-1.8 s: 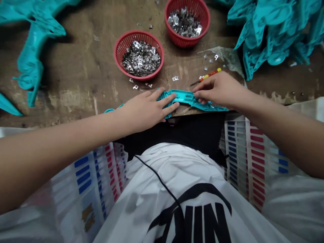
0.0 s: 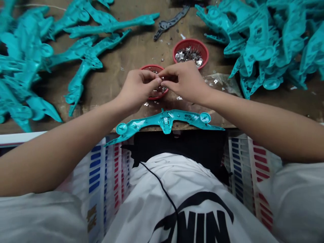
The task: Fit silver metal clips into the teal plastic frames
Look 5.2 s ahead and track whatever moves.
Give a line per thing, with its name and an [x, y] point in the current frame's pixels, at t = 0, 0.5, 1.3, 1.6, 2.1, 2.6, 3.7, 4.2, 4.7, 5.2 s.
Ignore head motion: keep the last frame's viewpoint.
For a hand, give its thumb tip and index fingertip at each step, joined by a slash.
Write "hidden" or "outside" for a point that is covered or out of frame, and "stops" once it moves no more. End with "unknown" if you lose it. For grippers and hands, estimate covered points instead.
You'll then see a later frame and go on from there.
teal plastic frame: [166, 120] [166, 120] [162, 110] [162, 111] [160, 111] [160, 109] [169, 112] [168, 111] stops
small orange and yellow screwdriver: [208, 96] [208, 96] [208, 96] [208, 96] [208, 96] [208, 96] [194, 106] [188, 109] [189, 111] [189, 114]
silver metal clip: [160, 80] [159, 80] [186, 118] [185, 118] [184, 119] hidden hidden hidden hidden hidden
left hand: [167, 79]/[160, 83] [159, 82]/[159, 74] [172, 124]/[180, 126] [171, 123]/[177, 126] [171, 122]/[179, 126] [172, 123]/[178, 126] [169, 116]/[181, 105] [169, 117]/[181, 104] [171, 117]/[180, 107] [169, 117]/[181, 107]
right hand: [155, 84]/[151, 77] [159, 80]/[157, 88] [187, 120]/[187, 122] [185, 120]/[185, 122] [185, 119]/[184, 122] [185, 120]/[181, 123] [189, 110]/[196, 109] [190, 112]/[186, 113] [188, 112]/[181, 111] [190, 110]/[182, 112]

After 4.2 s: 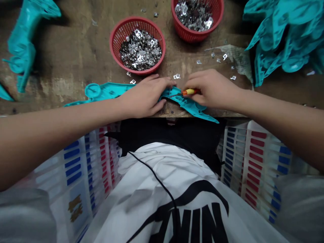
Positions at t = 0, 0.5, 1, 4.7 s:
small orange and yellow screwdriver: [187, 92] [187, 95] [188, 98] [195, 94]
left hand: [163, 101]/[178, 85] [166, 101]/[177, 89] [163, 102]/[178, 89] [172, 99]/[181, 95]
right hand: [189, 96]/[183, 98] [186, 96]/[178, 95] [189, 94]/[178, 96] [196, 95]/[191, 96]

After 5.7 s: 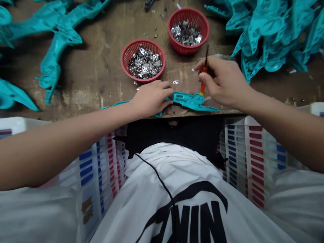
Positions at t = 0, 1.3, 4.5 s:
teal plastic frame: [167, 101] outside hidden
left hand: [169, 100]/[172, 97] [176, 126]/[173, 126] [150, 110]/[151, 116]
right hand: [195, 79]/[189, 74] outside unknown

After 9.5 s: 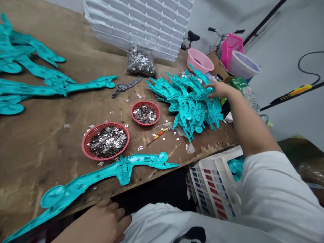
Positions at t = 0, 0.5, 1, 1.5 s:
bunch of teal plastic frames: [196, 88] [194, 90] [191, 90] [188, 91]
left hand: [117, 230]/[123, 232] [116, 229]/[123, 229] [118, 228]/[125, 226] [121, 224]/[126, 221]
right hand: [205, 98]/[203, 89] [200, 101]/[194, 94] [188, 102]/[188, 90] [186, 106]/[187, 94]

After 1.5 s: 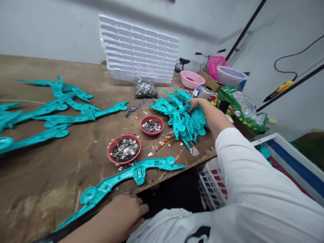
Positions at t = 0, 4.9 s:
left hand: [140, 220]/[143, 221] [125, 184]/[117, 172]

